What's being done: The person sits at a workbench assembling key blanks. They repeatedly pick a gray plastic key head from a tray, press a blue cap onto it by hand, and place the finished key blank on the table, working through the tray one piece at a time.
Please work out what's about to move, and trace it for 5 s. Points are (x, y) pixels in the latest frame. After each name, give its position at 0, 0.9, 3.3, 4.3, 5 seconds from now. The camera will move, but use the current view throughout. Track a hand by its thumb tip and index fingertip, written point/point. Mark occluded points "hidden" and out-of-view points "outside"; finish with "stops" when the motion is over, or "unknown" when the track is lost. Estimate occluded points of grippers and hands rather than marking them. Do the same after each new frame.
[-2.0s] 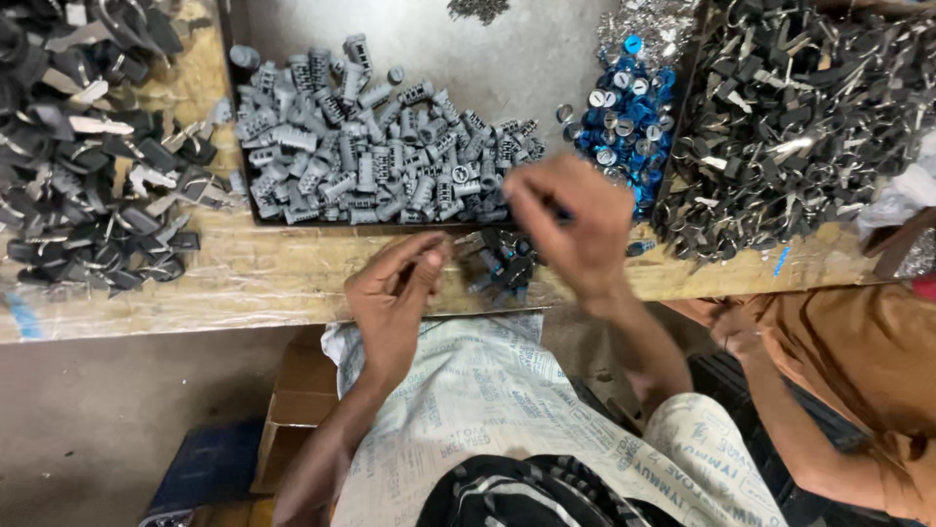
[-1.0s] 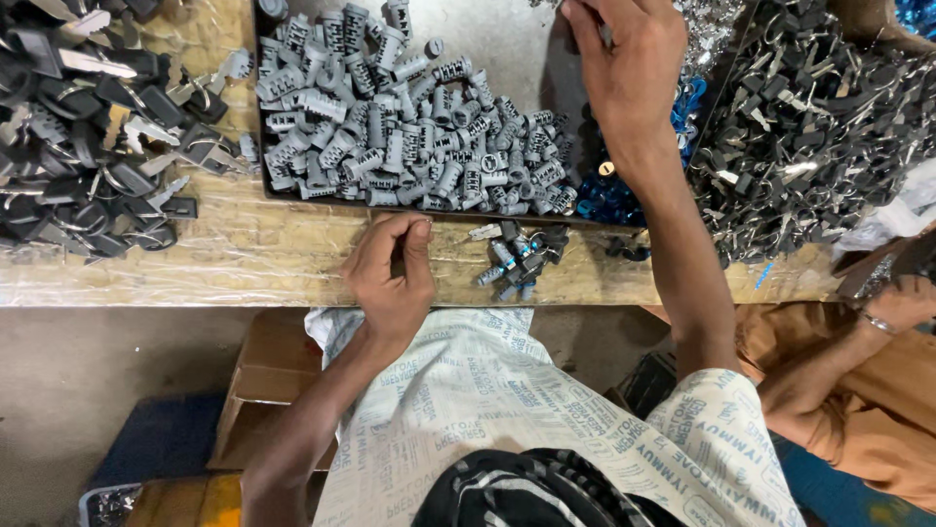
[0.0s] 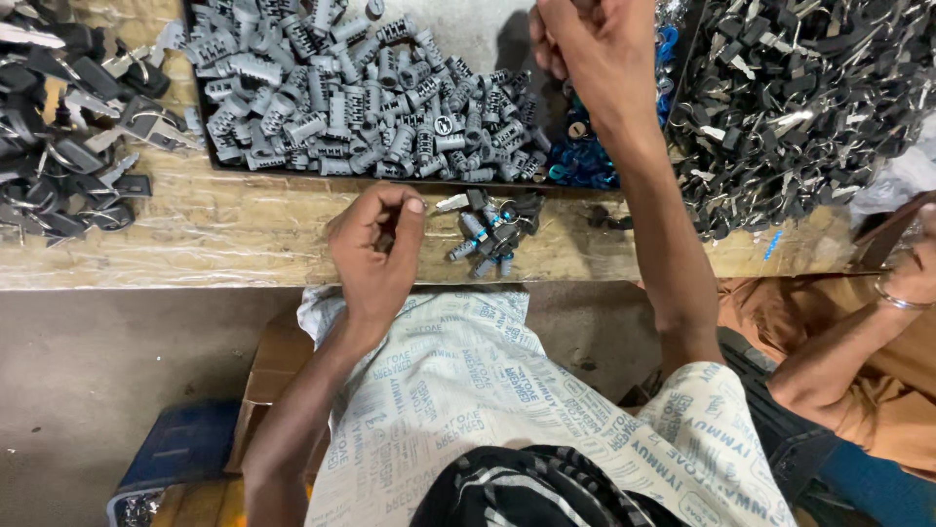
left hand: (414, 198)/(418, 206) (407, 204)/(410, 211) (397, 214)/(403, 221) (446, 266)/(456, 262) (403, 215)/(409, 218)
right hand: outside/(548, 22) (538, 56)/(539, 60) unknown

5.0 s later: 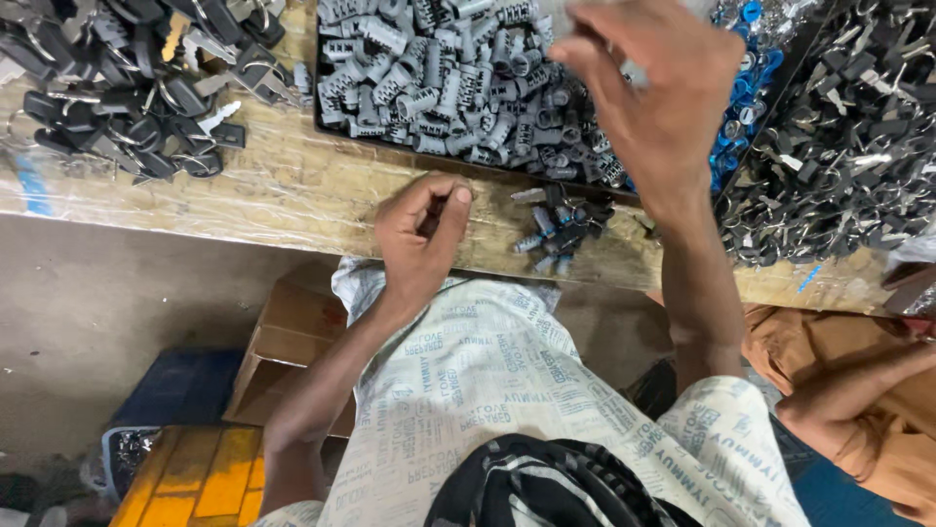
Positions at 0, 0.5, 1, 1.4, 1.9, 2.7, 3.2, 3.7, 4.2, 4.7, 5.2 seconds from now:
gray plastic lock cylinder (key head): hidden hidden hidden (602, 23) (547, 250) (537, 255) (534, 261) (518, 274) (436, 189) (439, 179) (531, 274)
small blue cap: hidden hidden hidden hidden hidden hidden hidden hidden hidden (626, 34) (539, 273)
left hand: (471, 199)/(474, 203) (475, 187)/(475, 195) (467, 181)/(469, 189) (460, 192)/(473, 201) (519, 245)/(523, 263) (522, 252)/(513, 258) (517, 256)/(504, 266) (517, 275)/(513, 258) (436, 186)/(428, 179) (437, 178)/(434, 169) (523, 276)/(523, 269)

